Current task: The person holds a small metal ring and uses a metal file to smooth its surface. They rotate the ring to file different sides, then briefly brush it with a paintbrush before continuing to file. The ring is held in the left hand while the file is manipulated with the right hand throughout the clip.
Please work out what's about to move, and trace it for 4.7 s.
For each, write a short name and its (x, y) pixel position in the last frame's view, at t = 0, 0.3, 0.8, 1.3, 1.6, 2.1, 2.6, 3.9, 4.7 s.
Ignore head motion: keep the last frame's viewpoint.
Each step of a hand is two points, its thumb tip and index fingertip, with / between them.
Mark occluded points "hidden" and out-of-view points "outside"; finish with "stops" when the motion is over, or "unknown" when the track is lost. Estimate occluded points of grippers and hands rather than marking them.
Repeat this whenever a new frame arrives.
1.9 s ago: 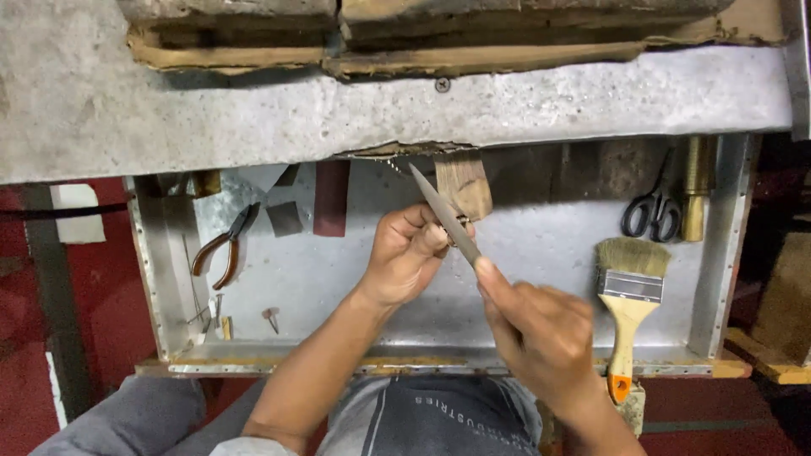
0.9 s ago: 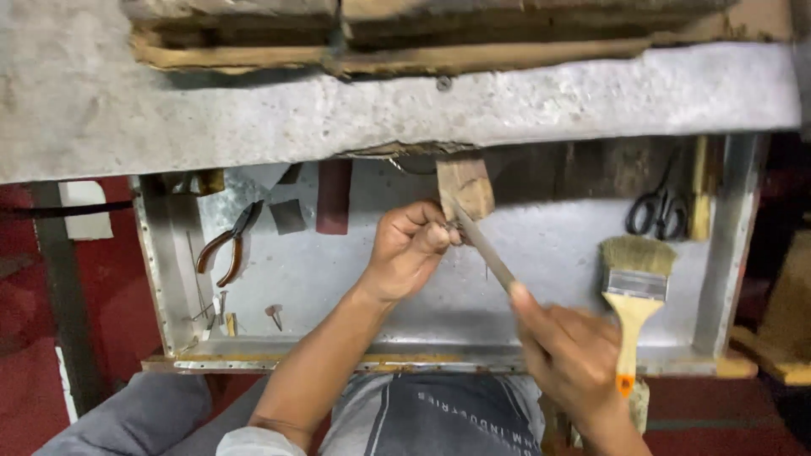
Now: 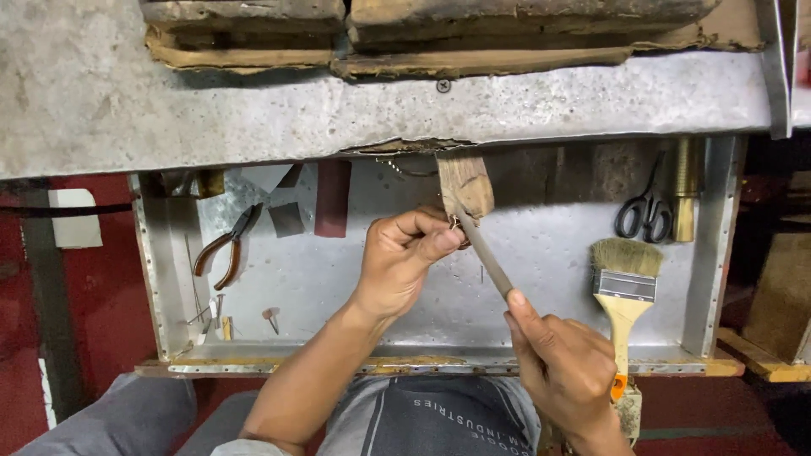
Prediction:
metal hand file: (502, 282) (473, 239) (505, 279) (499, 279) (510, 291) (481, 258) (484, 273) (476, 253) (496, 291)
right hand: (514, 315)/(517, 296) (493, 273)/(489, 253) (519, 312)/(519, 290) (509, 311)/(514, 291) (524, 319)/(528, 305) (500, 291)/(499, 274) (496, 304)/(501, 284) (491, 281)/(489, 268) (500, 318)/(505, 301)

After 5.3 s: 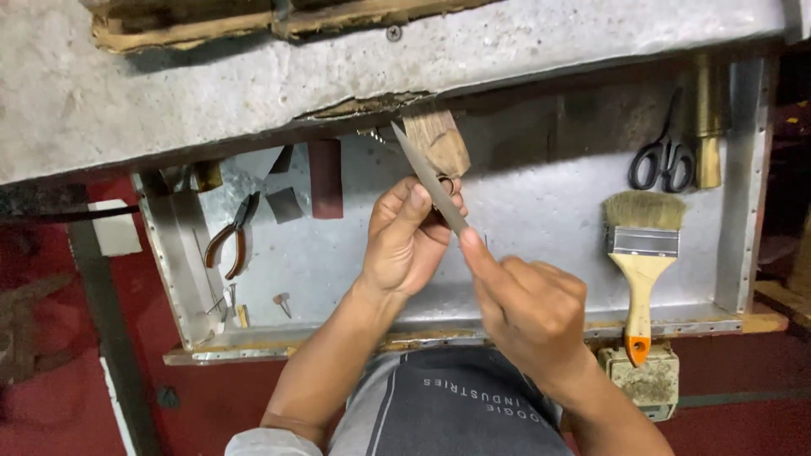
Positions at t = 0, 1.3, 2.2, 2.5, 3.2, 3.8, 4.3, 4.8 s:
small metal ring: (444, 189) (492, 291) (444, 198) (442, 198) (441, 195) (427, 266) (377, 273) (396, 214)
metal hand file: (456, 223) (515, 261) (449, 211) (456, 216) (489, 252) (549, 298) (547, 291) (547, 291)
left hand: (425, 192)/(434, 196) (460, 305)/(465, 253) (434, 197)/(433, 200) (428, 203)/(429, 199) (431, 197)/(431, 197) (418, 273)/(425, 248) (367, 279)/(382, 256) (393, 203)/(410, 184)
right hand: (494, 255)/(470, 238) (486, 309)/(488, 271) (471, 234)/(459, 219) (492, 237)/(472, 225) (503, 276)/(507, 261) (555, 300)/(561, 280) (628, 242)/(635, 222) (701, 239)/(698, 227)

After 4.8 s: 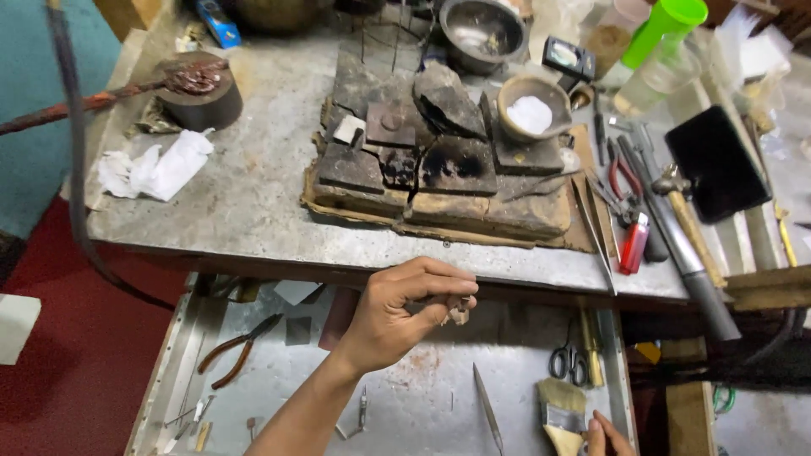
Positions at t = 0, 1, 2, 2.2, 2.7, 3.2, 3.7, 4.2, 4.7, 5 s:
small metal ring: (459, 304) (489, 328) (484, 310) (483, 306) (485, 306) (489, 315) (491, 318) (486, 334) (493, 354) (493, 363)
left hand: (455, 301)/(471, 290) (496, 353)/(478, 280) (493, 330)/(491, 310) (492, 332)/(477, 309) (492, 326)/(481, 313) (492, 336)/(476, 285) (492, 337)/(481, 282) (497, 358)/(476, 320) (504, 377)/(485, 326) (502, 388)/(475, 329)

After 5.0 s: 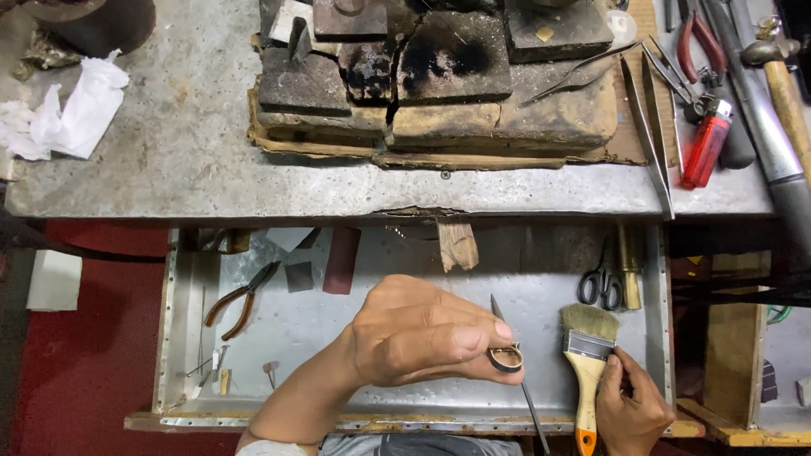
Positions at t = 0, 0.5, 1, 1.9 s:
paintbrush with orange-tipped wooden handle: (587, 369) (574, 364) (564, 348) (541, 369)
left hand: (520, 373)/(476, 330) (472, 353)/(462, 344) (465, 385)/(451, 397) (453, 351)/(442, 352)
right hand: (618, 357)/(621, 351) (610, 376)/(567, 335) (518, 347)/(520, 320) (501, 369)/(506, 346)

